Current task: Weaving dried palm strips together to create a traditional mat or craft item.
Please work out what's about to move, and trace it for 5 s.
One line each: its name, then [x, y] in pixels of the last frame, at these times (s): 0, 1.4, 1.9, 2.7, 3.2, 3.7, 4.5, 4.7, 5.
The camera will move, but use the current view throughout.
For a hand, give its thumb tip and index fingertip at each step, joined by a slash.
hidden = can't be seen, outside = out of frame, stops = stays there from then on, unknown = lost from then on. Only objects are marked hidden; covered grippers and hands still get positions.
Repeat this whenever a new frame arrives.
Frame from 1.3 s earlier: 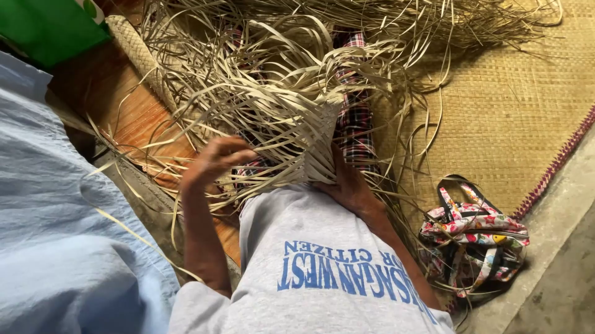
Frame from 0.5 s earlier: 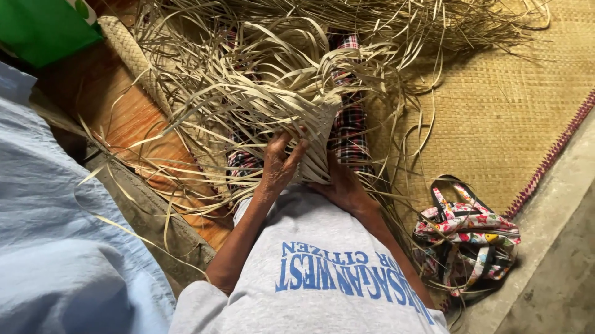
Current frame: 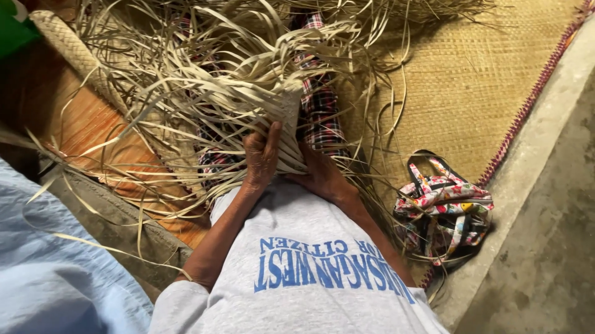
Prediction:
partly woven palm strip mat: [282, 125] [269, 126] [267, 126] [269, 123] [267, 121] [269, 121] [273, 119] [274, 117] [283, 119]
left hand: [280, 121]/[274, 155] [281, 125]/[269, 134] [278, 119]/[260, 123] [282, 121]/[266, 129] [280, 120]/[255, 110] [284, 118]/[248, 119] [282, 109]/[285, 116] [280, 111]/[284, 111] [288, 112]/[288, 113]
right hand: [284, 173]/[292, 143] [277, 113]/[271, 115] [280, 113]/[281, 117] [274, 113]/[273, 113] [279, 116]/[279, 116] [280, 111]/[284, 113] [279, 113]/[282, 117] [274, 126]/[281, 128] [229, 207]/[236, 204]

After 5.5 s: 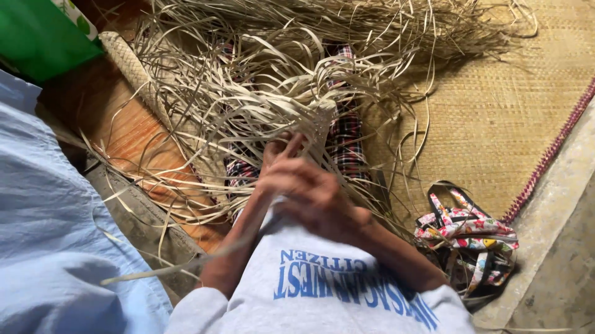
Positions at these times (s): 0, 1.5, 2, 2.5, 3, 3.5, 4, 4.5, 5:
left hand: [307, 143]/[305, 138] [294, 145]/[296, 155] [301, 154]/[299, 163] [301, 155]/[298, 165] [300, 155]/[299, 167] [302, 158]/[299, 167] [301, 158]/[298, 168] [298, 163]/[290, 177] [299, 157]/[289, 176]
right hand: [269, 203]/[259, 184] [299, 171]/[321, 144] [313, 163]/[312, 160] [318, 163]/[324, 172] [355, 174]/[356, 182] [365, 178]/[362, 182] [392, 162]/[390, 161] [290, 151]/[293, 152] [283, 155]/[292, 156]

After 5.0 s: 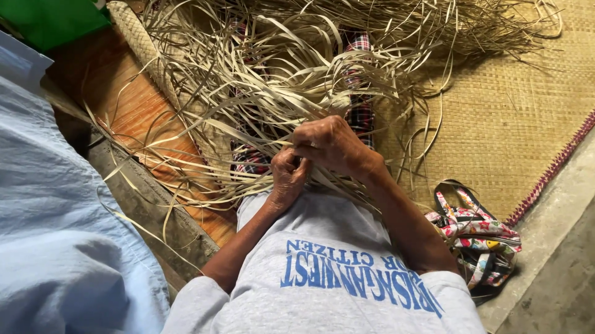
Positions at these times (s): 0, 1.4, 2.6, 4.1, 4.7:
partly woven palm strip mat: [318, 130] [321, 134] [323, 136] [326, 134] [332, 133]
left hand: [309, 152]/[297, 170] [313, 147]/[316, 151] [320, 147]/[319, 152] [317, 147]/[321, 158] [326, 147]/[321, 158]
right hand: [294, 149]/[303, 150] [330, 163]/[341, 158] [309, 153]/[303, 152] [335, 164]/[336, 164] [354, 136]/[345, 123]

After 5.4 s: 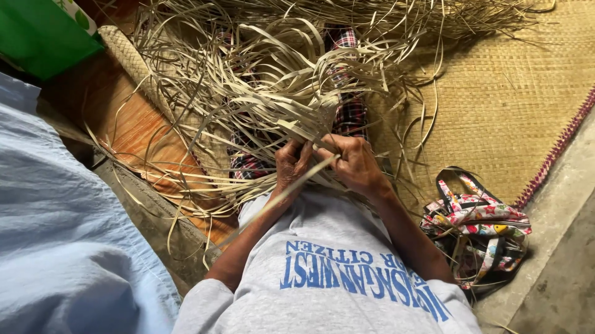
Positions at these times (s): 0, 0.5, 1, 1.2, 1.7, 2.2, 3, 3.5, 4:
left hand: [313, 142]/[311, 154] [315, 140]/[317, 149] [312, 144]/[311, 144] [315, 142]/[310, 153] [315, 136]/[309, 151] [316, 139]/[318, 146] [319, 131]/[315, 151] [319, 140]/[311, 154] [320, 133]/[314, 145]
right hand: [316, 151]/[331, 162] [312, 153]/[289, 127] [313, 128]/[319, 127] [308, 135]/[313, 127] [309, 136]/[304, 132] [320, 137]/[322, 143] [327, 148]/[330, 153] [305, 129]/[320, 138] [315, 122]/[320, 122]

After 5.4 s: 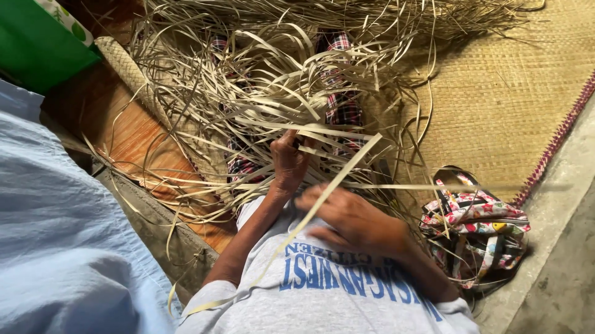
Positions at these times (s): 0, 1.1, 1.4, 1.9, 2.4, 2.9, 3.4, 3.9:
left hand: [315, 134]/[310, 137] [313, 133]/[310, 136] [314, 131]/[310, 137] [309, 129]/[303, 137] [172, 29]/[176, 48] [102, 31]/[108, 36] [76, 50]/[90, 53] [248, 134]/[252, 136]
right hand: [307, 229]/[298, 208] [386, 176]/[398, 162] [301, 183]/[324, 135] [282, 183]/[314, 149] [301, 187]/[320, 136] [397, 209]/[388, 195] [468, 248]/[483, 243] [400, 176]/[397, 175]

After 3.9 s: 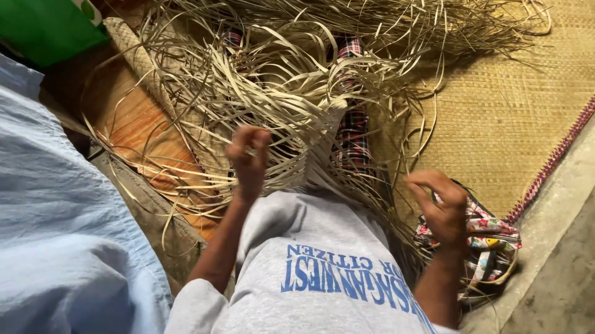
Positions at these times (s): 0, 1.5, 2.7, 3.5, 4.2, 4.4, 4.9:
left hand: [262, 129]/[264, 132] [321, 149]/[317, 142] [324, 129]/[319, 146] [321, 176]/[310, 179] [299, 143]/[294, 137] [310, 142]/[305, 142] [315, 144]/[314, 147]
right hand: [407, 184]/[405, 182] [318, 128]/[316, 127] [224, 296]/[193, 304] [313, 165]/[343, 118] [308, 165]/[343, 121] stops

